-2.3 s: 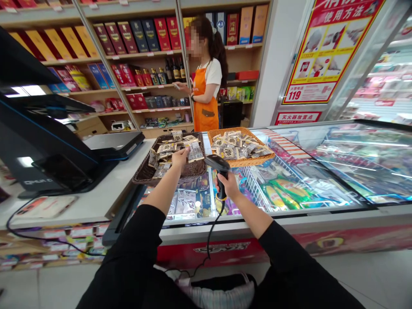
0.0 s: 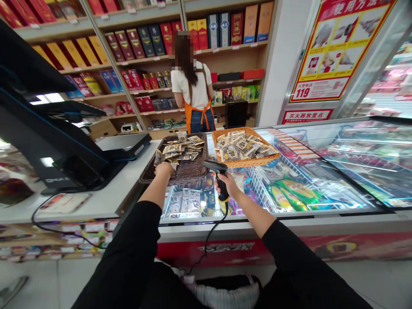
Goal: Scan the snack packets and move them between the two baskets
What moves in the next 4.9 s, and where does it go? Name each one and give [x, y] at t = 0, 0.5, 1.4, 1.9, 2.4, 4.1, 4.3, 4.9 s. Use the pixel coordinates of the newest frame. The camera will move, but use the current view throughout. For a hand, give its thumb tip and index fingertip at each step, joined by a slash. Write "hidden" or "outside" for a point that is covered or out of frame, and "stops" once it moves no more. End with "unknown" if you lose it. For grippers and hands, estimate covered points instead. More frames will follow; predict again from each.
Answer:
black corded barcode scanner: [220, 174] [223, 172] [216, 171] [226, 167] [254, 161] [220, 167] [220, 168] [217, 169]
small clear and beige snack packet: hidden [190, 151] [195, 150] [198, 149] [233, 136] hidden hidden hidden
right hand: [217, 175]/[215, 176] [219, 173]/[219, 175] [214, 178]/[216, 181] [222, 172]/[223, 175] [252, 160]/[249, 163] [216, 172]/[216, 174] [217, 175]/[219, 179] [214, 177]/[215, 177]

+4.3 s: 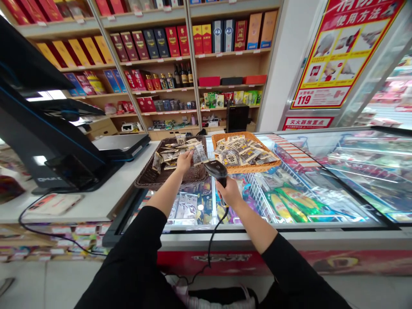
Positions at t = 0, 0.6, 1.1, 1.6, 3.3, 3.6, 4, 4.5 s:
black corded barcode scanner: [219, 173] [216, 174] [218, 173] [253, 166] [232, 169] [230, 168] [222, 170] [216, 172]
small clear and beige snack packet: [198, 154] [196, 152] [196, 151] [230, 134] hidden hidden hidden hidden
left hand: [195, 150]/[195, 156] [192, 150]/[194, 155] [191, 150]/[195, 153] [228, 137]/[234, 132] unknown
right hand: [215, 181]/[217, 185] [213, 183]/[213, 183] [214, 182]/[215, 183] [249, 166]/[248, 169] [229, 171]/[229, 174] [225, 172]/[225, 179] [219, 179]/[219, 181] [213, 180]/[214, 177]

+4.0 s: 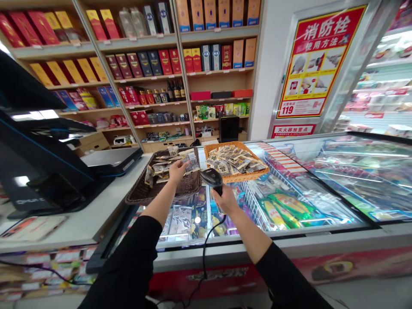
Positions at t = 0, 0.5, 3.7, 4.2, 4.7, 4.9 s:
black corded barcode scanner: [214, 181] [208, 184] [228, 179] [220, 179] [217, 180] [217, 180]
right hand: [211, 191]/[212, 192] [207, 192]/[207, 188] [224, 180]/[224, 186] [216, 186]/[217, 194] [214, 187]/[215, 188] [214, 187]/[215, 186]

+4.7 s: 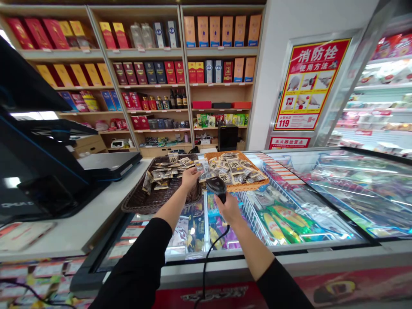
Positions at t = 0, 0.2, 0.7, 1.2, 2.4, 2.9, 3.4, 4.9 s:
black corded barcode scanner: [218, 189] [218, 189] [239, 185] [242, 185] [227, 186] [226, 188] [229, 188] [232, 186]
small clear and beige snack packet: [203, 172] [203, 172] [212, 171] [226, 164] hidden hidden hidden hidden
small clear and beige snack packet: hidden hidden hidden hidden hidden [167, 176] hidden [199, 166]
left hand: [205, 171]/[204, 168] [205, 172]/[204, 168] [213, 172]/[208, 160] [233, 169]/[227, 160] [181, 171]/[178, 168] [179, 184]/[172, 177] unknown
right hand: [215, 196]/[216, 197] [215, 196]/[216, 195] [237, 186]/[233, 190] [241, 184]/[238, 190] [225, 187]/[223, 194] [224, 188]/[223, 194] [226, 189]/[225, 193] [230, 188]/[228, 190]

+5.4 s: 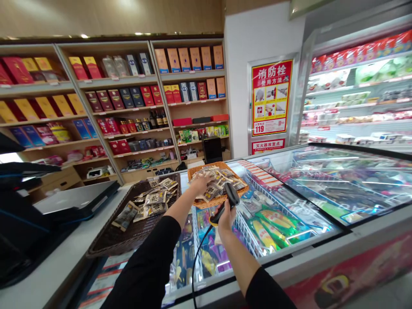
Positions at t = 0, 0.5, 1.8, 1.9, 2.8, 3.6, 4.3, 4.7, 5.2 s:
black corded barcode scanner: [229, 198] [197, 214] [189, 217] [199, 211] hidden [204, 215] [196, 215] [195, 217] [226, 200]
small clear and beige snack packet: hidden [154, 202] [167, 197] [169, 195] hidden hidden hidden hidden hidden
small clear and beige snack packet: hidden hidden hidden hidden hidden hidden [173, 200] [173, 200] [180, 182]
left hand: [206, 186]/[215, 179] [158, 210]/[158, 199] [166, 194]/[161, 202] [167, 193]/[165, 200] [177, 192]/[184, 188] unknown
right hand: [224, 199]/[221, 204] [194, 215]/[195, 219] [186, 226]/[190, 230] [195, 217]/[196, 220] unknown

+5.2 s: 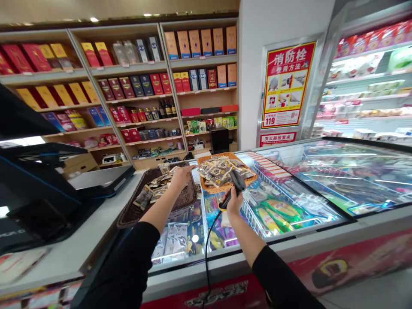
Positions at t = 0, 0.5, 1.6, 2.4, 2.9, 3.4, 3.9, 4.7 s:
black corded barcode scanner: [235, 185] [237, 184] [213, 194] [206, 198] [212, 194] [238, 185] [233, 183] [226, 188]
small clear and beige snack packet: [192, 167] [216, 160] hidden hidden hidden hidden hidden hidden
small clear and beige snack packet: hidden hidden [180, 190] [189, 179] [187, 178] hidden hidden hidden
left hand: [189, 172]/[196, 165] [213, 166]/[218, 160] [181, 194]/[175, 194] [184, 186]/[187, 183] [181, 184]/[184, 179] unknown
right hand: [233, 185]/[231, 189] [235, 183]/[232, 189] [211, 193]/[211, 198] [204, 202]/[202, 205] [211, 197]/[209, 201] [235, 184]/[232, 189] [232, 183]/[229, 184] [223, 189]/[221, 196]

